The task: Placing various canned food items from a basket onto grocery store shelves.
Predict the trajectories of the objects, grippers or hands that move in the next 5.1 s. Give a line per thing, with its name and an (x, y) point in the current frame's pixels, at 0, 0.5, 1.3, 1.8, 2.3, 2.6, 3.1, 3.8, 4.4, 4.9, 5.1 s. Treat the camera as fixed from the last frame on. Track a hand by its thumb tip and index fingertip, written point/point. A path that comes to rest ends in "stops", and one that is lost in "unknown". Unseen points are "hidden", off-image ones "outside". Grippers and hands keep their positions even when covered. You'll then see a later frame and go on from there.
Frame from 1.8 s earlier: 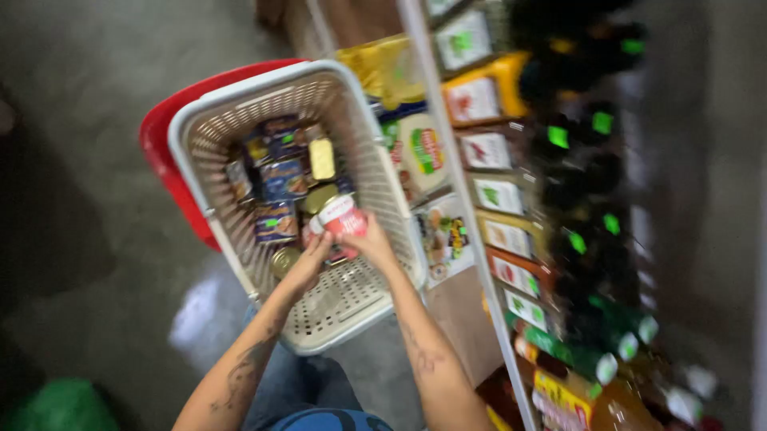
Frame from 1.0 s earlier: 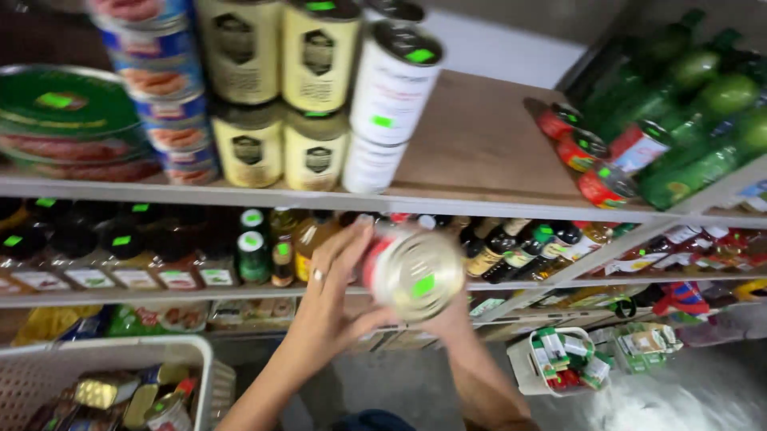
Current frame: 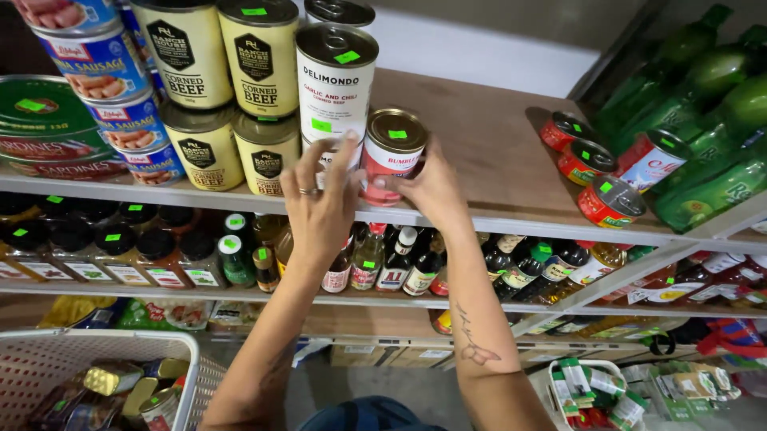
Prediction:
red and white pink salmon can: (391, 153) (394, 155) (426, 177) stops
red and white pink salmon can: (161, 409) (161, 409) (161, 409) (161, 409) (184, 423) (133, 413) (150, 363) (572, 210) (452, 116) (428, 113) (424, 113)
left hand: (359, 174)/(347, 139) (350, 184)/(378, 146) (288, 324)/(282, 309) outside outside outside (175, 390)/(130, 347) (500, 279)/(483, 209) (461, 210)/(471, 174) (453, 216)/(483, 175) (453, 217)/(483, 176)
right hand: (375, 182)/(413, 136) (375, 186)/(429, 118) (312, 259)/(322, 237) (171, 427)/(167, 418) outside/(188, 403) outside/(122, 393) (133, 393)/(129, 351) (555, 255)/(634, 195) (456, 150)/(461, 88) (454, 117)/(437, 95) (451, 116)/(433, 93)

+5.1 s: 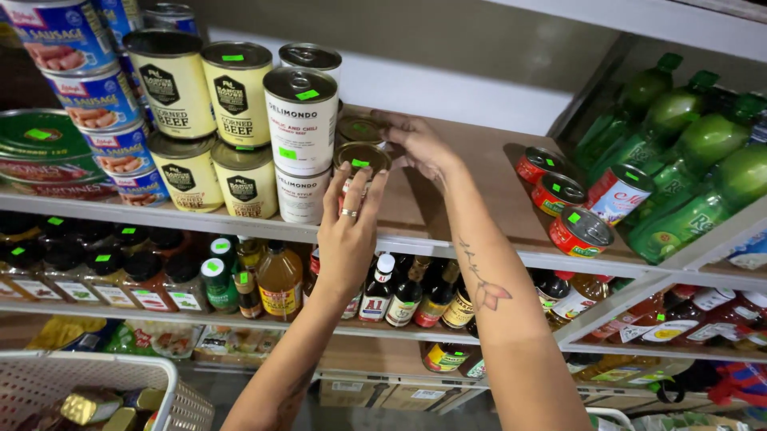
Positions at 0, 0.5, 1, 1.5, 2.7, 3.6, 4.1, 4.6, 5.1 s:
red and white pink salmon can: outside outside outside outside (188, 330) (391, 131) (393, 134) stops
left hand: (365, 210)/(381, 173) (349, 255)/(361, 229) outside outside (204, 354)/(143, 276) (391, 205)/(344, 172) (394, 210)/(350, 176) (391, 210)/(352, 184) (391, 210)/(353, 186)
right hand: (384, 134)/(371, 116) (404, 120)/(412, 93) outside outside (177, 373)/(184, 306) (361, 152)/(400, 113) (361, 157)/(406, 114) (382, 169)/(399, 128) (379, 176)/(414, 119)

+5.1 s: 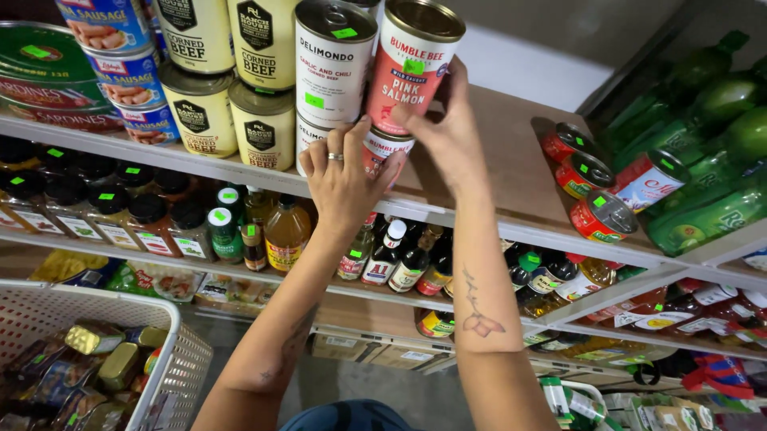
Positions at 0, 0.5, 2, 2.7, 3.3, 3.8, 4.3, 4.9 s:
red and white pink salmon can: (412, 66) (375, 111) stops
white perforated plastic basket: (96, 359) (96, 359) (75, 361) (225, 382) (324, 401) (313, 387) (322, 402) (322, 402)
red plastic stool: outside outside (30, 390) (139, 402) (219, 406) (206, 415) stops
dark blue Founders Classic tin: outside outside outside outside outside outside outside (361, 406)
left hand: (400, 152)/(362, 120) (354, 202)/(323, 167) outside (110, 406)/(127, 389) (218, 414)/(227, 402) (215, 400)/(210, 377) outside (348, 427)/(340, 401)
right hand: (392, 110)/(436, 50) (398, 142)/(462, 108) (188, 379)/(201, 367) (320, 401)/(331, 383) (415, 420)/(421, 401) (389, 405)/(391, 377) outside/(336, 423) (371, 421)/(376, 414)

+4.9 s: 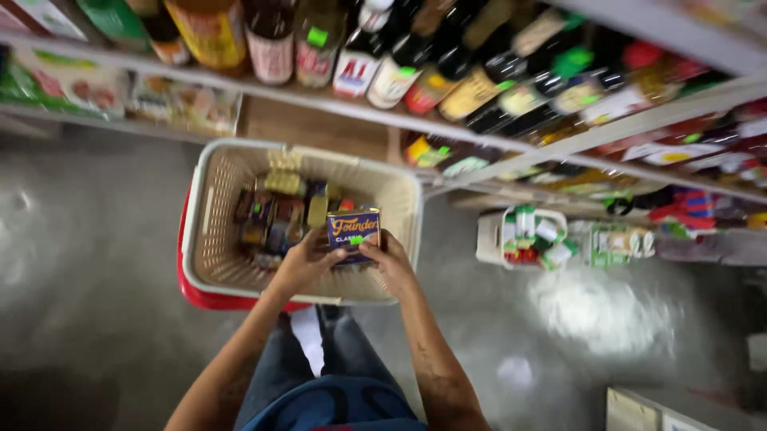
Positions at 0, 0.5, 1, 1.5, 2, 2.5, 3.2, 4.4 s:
dark blue Founders Classic tin: (354, 232) (480, 56) outside outside outside stops
dark blue Founders Classic tin: (288, 288) (288, 288) (288, 288) (288, 288) hidden hidden (264, 254) (276, 239)
left hand: (341, 251)/(331, 227) (454, 131)/outside outside outside (344, 78)/(324, 62) (268, 254)/(267, 252) (288, 276)/(281, 270) (263, 254)/(262, 230)
right hand: (365, 245)/(369, 239) (489, 129)/(586, 46) outside outside outside (304, 244)/(301, 238) (274, 245)/(273, 247) (285, 246)/(285, 222)

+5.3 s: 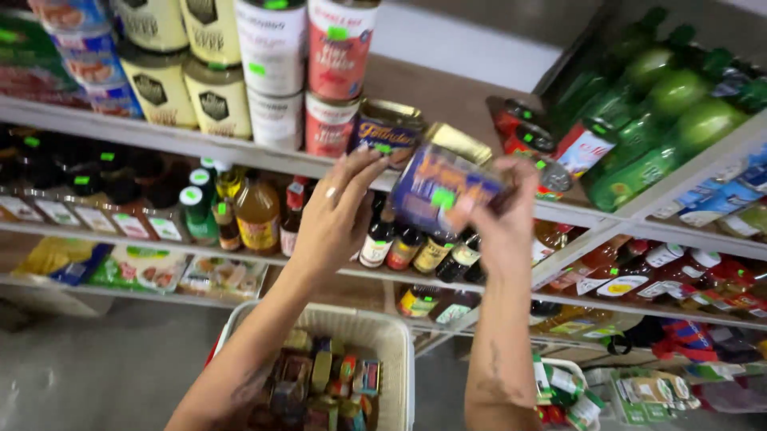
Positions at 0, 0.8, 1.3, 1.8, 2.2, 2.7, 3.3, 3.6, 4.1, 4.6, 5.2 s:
white perforated plastic basket: (321, 369) (321, 369) (321, 369) (321, 369) (321, 369) (321, 369) (313, 367) (304, 359) (320, 353) stops
dark blue Founders Classic tin: (443, 186) (432, 133) (387, 101) (381, 102) (393, 87) stops
dark blue Founders Classic tin: (249, 356) (249, 356) (249, 356) (249, 356) (249, 356) (249, 356) (259, 365) (247, 354) (276, 290) (498, 169) (445, 85)
left hand: (366, 202)/(384, 161) (407, 170)/(404, 124) (426, 186)/(423, 138) (423, 189)/(421, 141) (384, 208)/(390, 175) (279, 396)/(273, 398) (294, 426)/(288, 421) (288, 410)/(282, 401) (303, 315)/(287, 308) (442, 192)/(430, 135) (451, 125)/(438, 87)
right hand: (458, 201)/(499, 166) (454, 113)/(455, 102) (409, 101)/(401, 91) (408, 104)/(397, 93) (441, 84)/(442, 70) (297, 321)/(292, 321) (265, 379)/(263, 348) (252, 376)/(259, 337) (288, 311)/(316, 261) (482, 196)/(535, 148) (447, 97)/(465, 71)

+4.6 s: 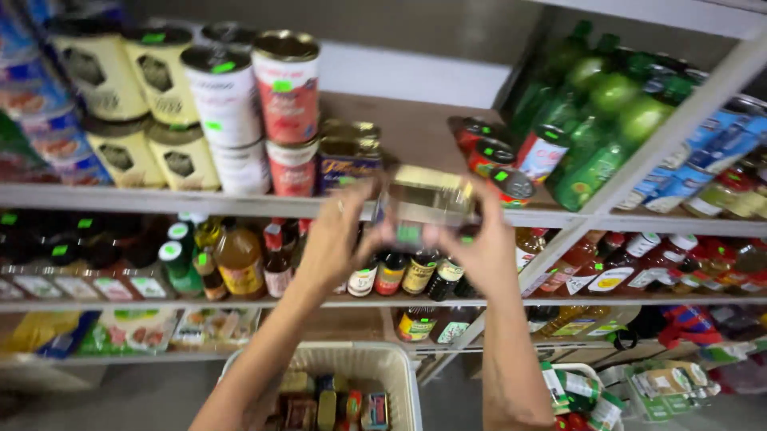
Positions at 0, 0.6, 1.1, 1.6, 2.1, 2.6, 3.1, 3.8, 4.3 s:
white perforated plastic basket: (326, 389) (326, 389) (326, 389) (326, 389) (326, 389) (326, 389) (296, 411) (317, 398) (317, 398)
dark blue Founders Classic tin: (427, 210) (390, 128) (357, 118) (350, 116) hidden hidden hidden hidden hidden
light blue Founders Light tin: outside outside outside outside outside outside outside (326, 360) (383, 113)
left hand: (390, 231)/(370, 182) (395, 167)/(377, 135) (395, 169)/(375, 139) (395, 170)/(375, 148) (342, 246)/(346, 225) outside outside (305, 377)/(295, 356) (344, 151)/(326, 114)
right hand: (427, 230)/(467, 181) (397, 137)/(410, 112) (380, 119)/(374, 113) (372, 118)/(358, 115) (414, 163)/(412, 144) (315, 411)/(312, 409) outside/(290, 425) (322, 367)/(331, 335) (386, 141)/(408, 115)

